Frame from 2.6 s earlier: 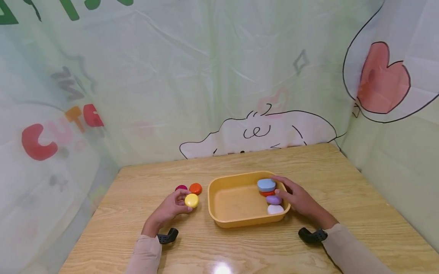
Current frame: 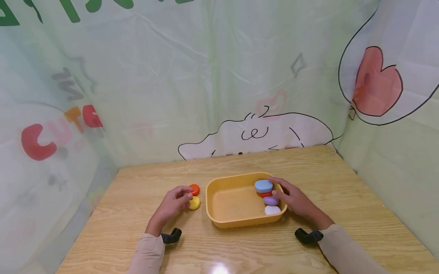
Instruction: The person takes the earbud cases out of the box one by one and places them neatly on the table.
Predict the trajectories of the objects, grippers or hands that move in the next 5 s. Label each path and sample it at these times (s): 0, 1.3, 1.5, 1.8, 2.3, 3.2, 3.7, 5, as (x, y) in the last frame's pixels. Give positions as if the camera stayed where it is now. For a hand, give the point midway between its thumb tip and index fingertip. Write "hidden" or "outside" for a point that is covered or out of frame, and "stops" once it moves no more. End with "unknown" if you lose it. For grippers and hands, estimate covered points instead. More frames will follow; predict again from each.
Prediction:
oval light blue earbud case: (263, 186) (263, 186) (263, 186) (263, 186) (263, 186) (263, 186) (265, 185) (252, 181)
left hand: (203, 193) (237, 178) (244, 179) (252, 183) (260, 182) (268, 184) (273, 187) (261, 181)

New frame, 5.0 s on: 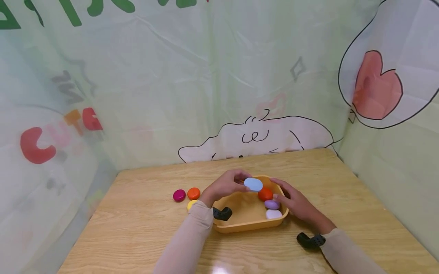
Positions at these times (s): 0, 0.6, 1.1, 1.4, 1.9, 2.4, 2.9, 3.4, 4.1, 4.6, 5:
oval light blue earbud case: (253, 184) (245, 182) (239, 181) (233, 182) (224, 182) (215, 186) (203, 187) (189, 192) (174, 202) (178, 207) (178, 207)
left hand: (262, 184) (252, 183) (247, 182) (241, 183) (233, 182) (224, 186) (211, 186) (198, 191) (182, 200) (186, 205) (184, 204)

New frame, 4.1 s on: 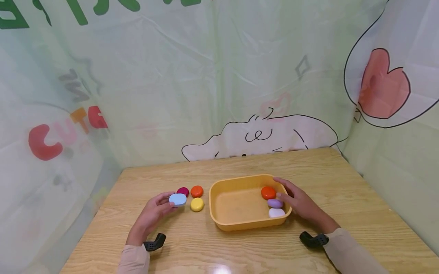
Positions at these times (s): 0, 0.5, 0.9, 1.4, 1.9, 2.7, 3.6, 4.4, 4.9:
left hand: (185, 198) (189, 203) (188, 202) (185, 196) (197, 191) (236, 183) (268, 184) (278, 193) (278, 195)

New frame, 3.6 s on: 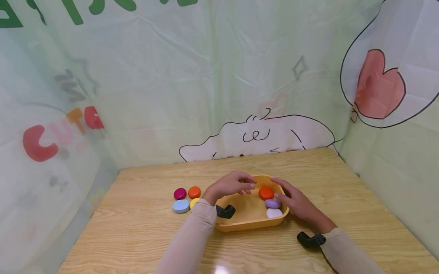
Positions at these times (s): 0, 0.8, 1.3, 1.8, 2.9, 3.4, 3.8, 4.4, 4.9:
round red-orange earbud case: (266, 193) (266, 193) (266, 195) (265, 196) (254, 192) (248, 191) (244, 189) (235, 188) (219, 192)
left hand: (265, 185) (275, 193) (275, 195) (275, 197) (265, 192) (260, 190) (254, 189) (246, 188) (231, 192)

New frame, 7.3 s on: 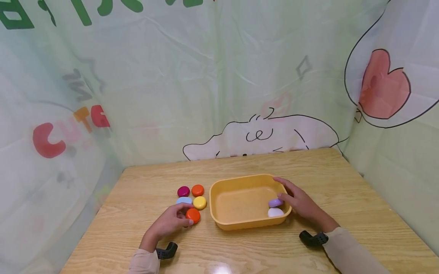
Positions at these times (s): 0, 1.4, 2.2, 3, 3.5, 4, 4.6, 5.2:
left hand: (205, 213) (211, 199) (236, 184) (261, 177) (274, 186) (280, 194) (284, 201) (283, 203)

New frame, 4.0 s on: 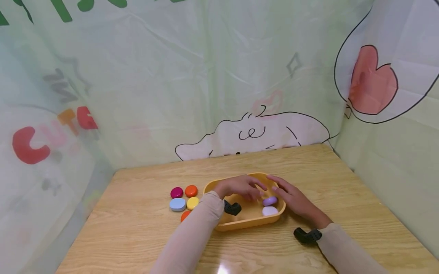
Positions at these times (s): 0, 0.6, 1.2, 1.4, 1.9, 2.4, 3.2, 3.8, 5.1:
round purple earbud case: (270, 201) (270, 201) (270, 202) (266, 199) (257, 192) (246, 184) (220, 179) (200, 186) (170, 212)
left hand: (274, 193) (277, 199) (277, 201) (273, 199) (266, 193) (257, 184) (232, 179) (212, 184) (183, 209)

